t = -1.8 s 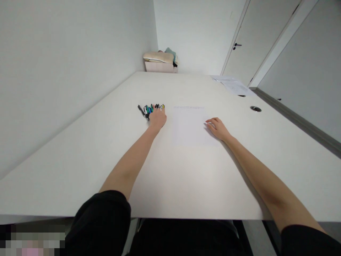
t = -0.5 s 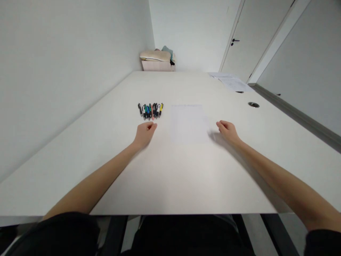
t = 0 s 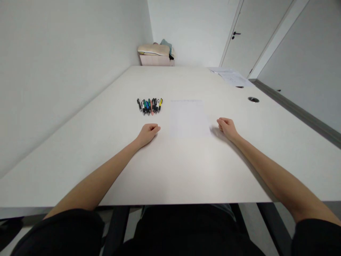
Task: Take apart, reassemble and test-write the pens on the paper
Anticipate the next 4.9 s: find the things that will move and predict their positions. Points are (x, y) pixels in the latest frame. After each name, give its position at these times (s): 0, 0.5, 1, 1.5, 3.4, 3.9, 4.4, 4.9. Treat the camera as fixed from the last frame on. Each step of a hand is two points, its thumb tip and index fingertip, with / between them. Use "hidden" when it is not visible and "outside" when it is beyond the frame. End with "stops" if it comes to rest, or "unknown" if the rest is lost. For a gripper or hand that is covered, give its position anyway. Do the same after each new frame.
yellow pen barrel: (160, 105) (160, 105) (160, 105) (160, 105) (182, 102) (193, 130) (197, 128) (198, 129)
black rubber pen grip: hidden hidden hidden hidden (174, 105) (185, 130) (187, 128) (189, 129)
left hand: (160, 128)/(151, 132) (161, 129)/(152, 133) (162, 130)/(153, 134) (163, 129)/(154, 134) (171, 108)/(171, 110) (183, 131)/(181, 129) (181, 131)/(181, 127) (184, 132)/(183, 131)
right hand: (217, 121)/(223, 127) (217, 120)/(223, 125) (217, 120)/(224, 124) (217, 120)/(224, 125) (216, 120)/(220, 127) (205, 128)/(203, 130) (208, 124)/(206, 127) (197, 132)/(196, 122)

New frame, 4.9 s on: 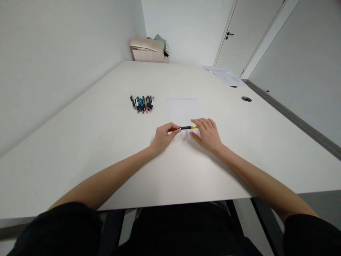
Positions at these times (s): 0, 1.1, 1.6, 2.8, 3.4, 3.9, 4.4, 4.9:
yellow pen barrel: (194, 127) (192, 130) (190, 131) (191, 130) (193, 130) (193, 131) (197, 127) (202, 123)
black rubber pen grip: (185, 128) (186, 130) (184, 132) (186, 130) (187, 130) (187, 130) (193, 125) (200, 121)
left hand: (181, 130)/(179, 129) (182, 131)/(182, 131) (179, 129)/(174, 139) (180, 134)/(181, 130) (181, 133)/(181, 128) (181, 129)/(176, 137) (175, 119)/(175, 130) (168, 129)/(168, 128)
right hand: (193, 131)/(193, 121) (190, 131)/(191, 129) (189, 132)/(189, 130) (191, 131)/(191, 130) (191, 131)/(191, 129) (190, 133)/(190, 130) (196, 129)/(195, 127) (202, 126)/(201, 124)

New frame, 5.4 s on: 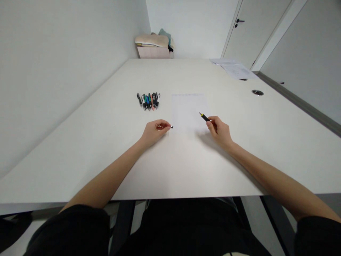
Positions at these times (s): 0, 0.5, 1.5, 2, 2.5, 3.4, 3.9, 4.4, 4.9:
yellow pen barrel: (207, 119) (206, 120) (206, 121) (206, 123) (208, 124) (220, 124) (225, 124) stops
black rubber pen grip: (205, 117) (203, 118) (203, 119) (200, 123) (201, 124) hidden hidden (209, 124) (209, 124)
thin ink refill: hidden hidden hidden (192, 121) (194, 123) (197, 126) (198, 125) (201, 123) (201, 123)
left hand: (170, 128)/(170, 126) (171, 134)/(174, 134) (171, 133)/(174, 129) (187, 128)/(189, 123) (195, 125)/(195, 125) (193, 127)/(193, 128) (190, 126)/(190, 127) (177, 129)/(177, 130) (177, 133)/(177, 133)
right hand: (208, 123)/(206, 121) (207, 123)/(206, 122) (206, 124)/(205, 122) (205, 126)/(202, 123) (203, 127)/(199, 120) (201, 127)/(200, 125) (205, 125)/(204, 125) (208, 123)/(206, 123) (207, 123)/(206, 123)

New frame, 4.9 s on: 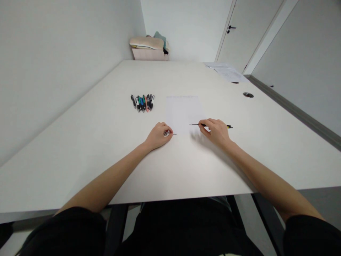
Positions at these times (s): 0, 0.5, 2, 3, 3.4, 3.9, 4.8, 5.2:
yellow pen barrel: (217, 126) (216, 126) (205, 131) (206, 128) (214, 122) stops
black rubber pen grip: (202, 125) (203, 124) (191, 133) (195, 128) (205, 121) stops
thin ink refill: (194, 124) (194, 123) (185, 133) (184, 129) (181, 125) (193, 133) stops
left hand: (171, 134)/(172, 134) (172, 134)/(172, 134) (181, 134)/(182, 134) (177, 130)/(177, 130) (173, 128)/(174, 128) (187, 132)/(186, 134) (184, 133)/(183, 135) (184, 133)/(183, 135)
right hand: (201, 125)/(200, 125) (199, 125)/(199, 124) (192, 135)/(187, 132) (195, 131)/(192, 128) (205, 124)/(201, 120) stops

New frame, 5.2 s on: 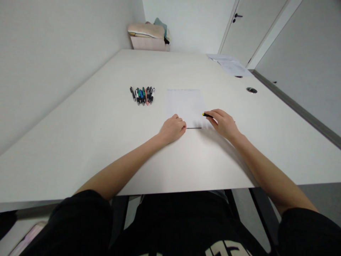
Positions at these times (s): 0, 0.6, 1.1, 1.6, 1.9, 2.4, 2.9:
yellow pen barrel: (216, 117) (212, 120) (207, 123) (207, 120) (205, 121) (214, 115) (218, 115)
black rubber pen grip: (208, 115) (204, 118) (200, 123) (195, 119) (196, 121) (201, 124) (212, 127)
left hand: (184, 128)/(184, 129) (191, 124)/(191, 120) (195, 125)/(195, 123) (192, 121)/(193, 116) (194, 123)/(195, 120) (199, 124)/(200, 124) (211, 127)/(211, 127)
right hand: (208, 118)/(203, 114) (204, 122)/(200, 117) (199, 126)/(198, 124) (204, 122)/(202, 120) (204, 123)/(201, 122) (217, 117)/(214, 116) (220, 117)/(218, 115)

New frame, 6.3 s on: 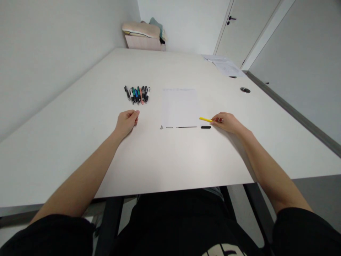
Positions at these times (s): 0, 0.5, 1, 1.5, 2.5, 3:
yellow pen barrel: (210, 121) (212, 117) (210, 114) (210, 114) (197, 117) (192, 121)
black rubber pen grip: (206, 127) (206, 127) (206, 127) (208, 127) (170, 116) (175, 118)
right hand: (212, 123)/(212, 122) (214, 120)/(213, 119) (212, 117)/(210, 116) (212, 117)/(210, 116) (202, 120)/(198, 118) (197, 123)/(193, 122)

